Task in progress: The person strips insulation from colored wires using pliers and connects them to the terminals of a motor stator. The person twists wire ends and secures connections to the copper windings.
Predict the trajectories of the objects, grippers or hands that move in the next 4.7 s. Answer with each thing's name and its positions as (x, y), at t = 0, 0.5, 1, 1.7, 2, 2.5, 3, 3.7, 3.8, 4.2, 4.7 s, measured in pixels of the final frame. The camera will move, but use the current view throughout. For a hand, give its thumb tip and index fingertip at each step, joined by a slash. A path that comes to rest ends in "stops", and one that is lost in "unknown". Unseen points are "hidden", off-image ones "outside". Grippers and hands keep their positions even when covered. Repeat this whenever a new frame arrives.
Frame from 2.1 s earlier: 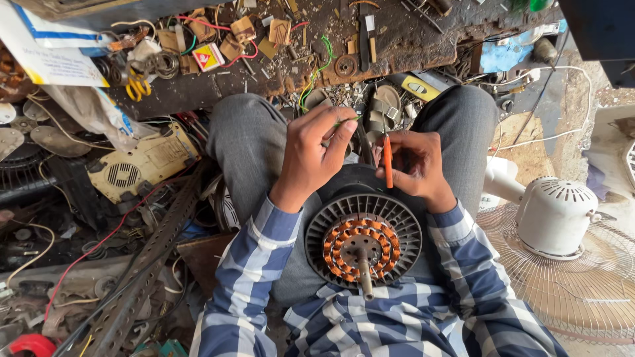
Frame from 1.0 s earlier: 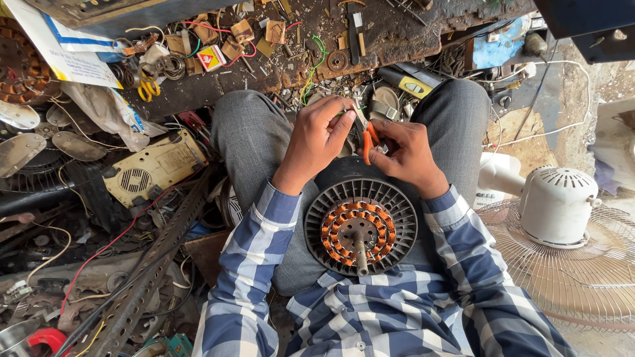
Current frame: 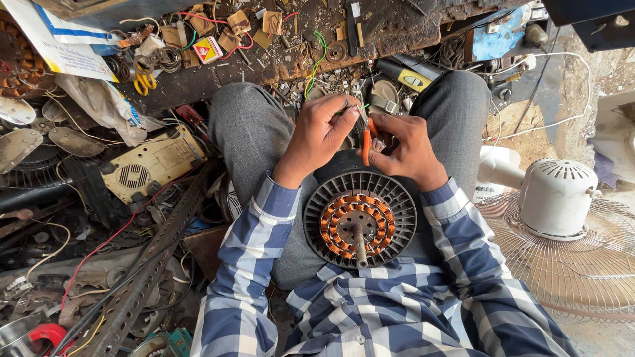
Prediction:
orange-handled scissors: (367, 133) (366, 128) (368, 122) (384, 118) (383, 120) (378, 123) (378, 123) (369, 134) (368, 134) (367, 128) (364, 125)
green and yellow wires: (316, 69) (319, 70) (320, 70) (323, 70) (323, 71) (333, 82) (342, 132) (336, 94) (340, 90) (353, 97) (349, 107)
left hand: (357, 107)/(358, 106) (358, 108)/(355, 112) (356, 107)/(355, 110) (353, 104)/(354, 103) (349, 101)/(352, 91) (326, 92)/(350, 98) (293, 85)/(314, 79) (332, 97)/(337, 72) (339, 98)/(343, 77) (352, 103)/(354, 86) (350, 101)/(355, 103)
right hand: (367, 150)/(369, 111) (369, 143)/(371, 111) (369, 136)/(372, 115) (375, 139)/(380, 115) (376, 144)/(382, 118) (372, 148)/(378, 123) (373, 144)/(377, 120) (367, 158)/(369, 128) (365, 157)/(367, 127) (364, 151)/(366, 125) (368, 145)/(367, 119)

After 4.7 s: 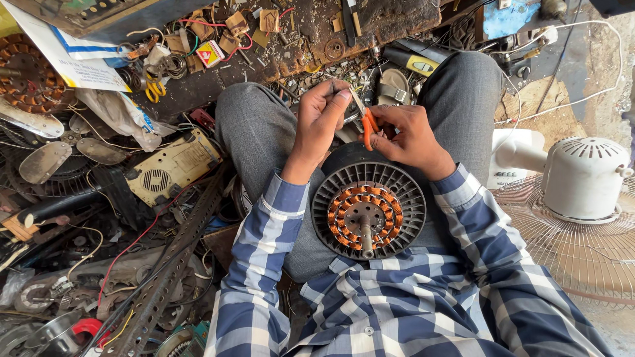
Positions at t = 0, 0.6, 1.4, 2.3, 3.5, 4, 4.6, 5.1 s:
orange-handled scissors: (365, 117) (367, 120) (370, 120) (380, 109) (378, 111) (379, 112) (381, 108) (383, 103)
green and yellow wires: (347, 99) (357, 87) (353, 81) (337, 99) (333, 102) (354, 118) (350, 122) (348, 115)
left hand: (348, 93)/(353, 96) (348, 93)/(355, 93) (341, 97)/(340, 85) (358, 99)/(357, 86) (360, 98)/(352, 94) (330, 90)/(345, 69) (312, 83)/(327, 68) (290, 71)/(301, 70)
right hand: (370, 137)/(367, 110) (368, 145)/(369, 113) (376, 143)/(373, 117) (378, 129)/(379, 106) (377, 134)/(378, 112) (377, 135)/(378, 111) (375, 132)/(377, 101) (382, 121)/(391, 98)

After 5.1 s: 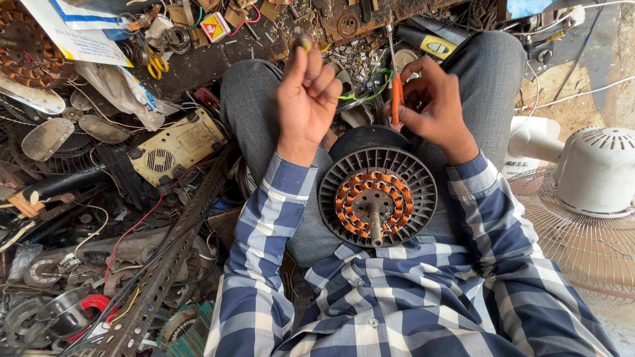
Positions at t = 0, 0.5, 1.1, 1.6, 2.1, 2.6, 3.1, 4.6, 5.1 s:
orange-handled scissors: (396, 85) (415, 66) (424, 152) (422, 217) stops
green and yellow wires: (359, 98) (357, 93) (358, 99) (362, 121) (343, 109) (309, 96) (322, 84) (336, 121) (343, 95)
left hand: (298, 49)/(309, 48) (290, 48)/(298, 51) (292, 52)/(304, 51) (302, 63)/(315, 69) (293, 67)/(306, 67) (197, 89)/(204, 78) (200, 85)/(213, 82) (202, 101)/(219, 106) (243, 69)/(254, 76)
right hand: (394, 105)/(406, 80) (406, 85)/(420, 65) (427, 168)/(436, 148) (425, 219)/(424, 210) (353, 107)/(353, 120) (391, 100)/(395, 105) (428, 63)/(436, 67) (451, 69)/(457, 68) (435, 57)/(431, 50)

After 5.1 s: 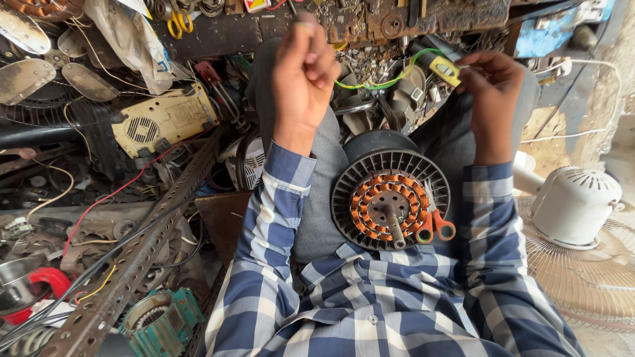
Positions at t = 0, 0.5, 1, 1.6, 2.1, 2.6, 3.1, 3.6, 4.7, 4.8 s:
orange-handled scissors: (433, 217) (433, 217) (433, 217) (433, 217) (433, 217) (433, 216) (456, 214) (418, 101) (412, 96) (413, 96)
green and yellow wires: (382, 84) (418, 82) (381, 101) (404, 79) (421, 88) (425, 79) (423, 69) (383, 89) (396, 98) (396, 99)
left hand: (301, 31)/(308, 41) (411, 79)/(401, 81) (366, 50)/(378, 50) (410, 72)/(393, 65) (422, 105)/(418, 90) (426, 93)/(420, 76) (421, 86)/(416, 77) (408, 68)/(407, 61) (403, 72)/(402, 68) (404, 73)/(403, 69)
right hand: (465, 70)/(464, 63) (433, 89)/(434, 79) (400, 108)/(394, 112) (430, 88)/(432, 88) (422, 89)/(423, 92) (439, 234)/(446, 212) (449, 217)/(458, 199) (409, 124)/(412, 101) (414, 120)/(416, 96) (415, 123)/(417, 96)

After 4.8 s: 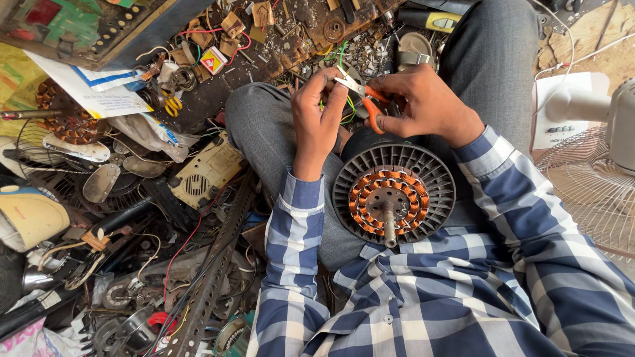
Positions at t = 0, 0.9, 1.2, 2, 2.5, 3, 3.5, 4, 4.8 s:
orange-handled scissors: (365, 96) (384, 100) (372, 86) (367, 80) (361, 92) (361, 95) (358, 96) (442, 162) (366, 118)
green and yellow wires: (347, 107) (323, 98) (322, 100) (317, 60) (323, 99) (336, 107) (335, 116) (348, 121) (341, 137)
left hand: (343, 81)/(343, 76) (313, 84)/(318, 83) (314, 91)/(317, 90) (328, 75)/(309, 57) (329, 69)/(326, 61) (334, 73)/(331, 71) (331, 75)/(330, 76) (309, 79)/(318, 71) (327, 88)/(333, 89)
right hand: (379, 121)/(372, 93) (397, 115)/(378, 117) (401, 83)/(361, 111) (375, 99)/(373, 73) (373, 113)/(361, 85) (373, 119)/(365, 94) (369, 113)/(362, 92) (445, 181)/(460, 179) (385, 138)/(376, 104)

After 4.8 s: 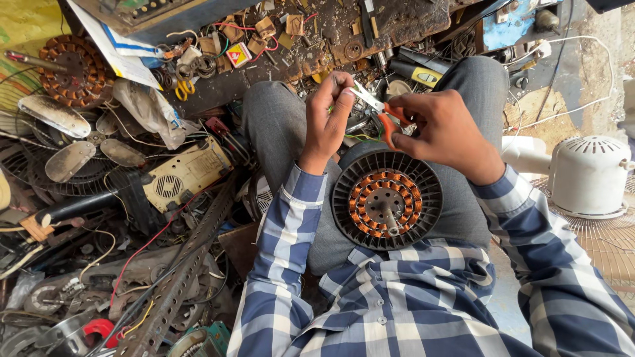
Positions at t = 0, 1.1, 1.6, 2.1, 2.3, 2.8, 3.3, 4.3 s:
orange-handled scissors: (384, 112) (433, 200) (414, 243) stops
green and yellow wires: (353, 135) (365, 136) (380, 135) (350, 88) (349, 93) (354, 99) (361, 94) (371, 99)
left hand: (349, 89)/(353, 92) (342, 96)/(343, 73) (350, 97)/(353, 71) (350, 90)/(350, 77) (346, 87)/(348, 78) (344, 87)/(356, 75) (351, 94)/(364, 66) (363, 99)/(349, 70)
right hand: (394, 136)/(390, 106) (429, 218)/(442, 215) (444, 209)/(440, 198) (363, 101)/(371, 81) (362, 107)/(367, 95) (353, 111)/(355, 100) (360, 107)/(364, 102) (372, 108)/(368, 105)

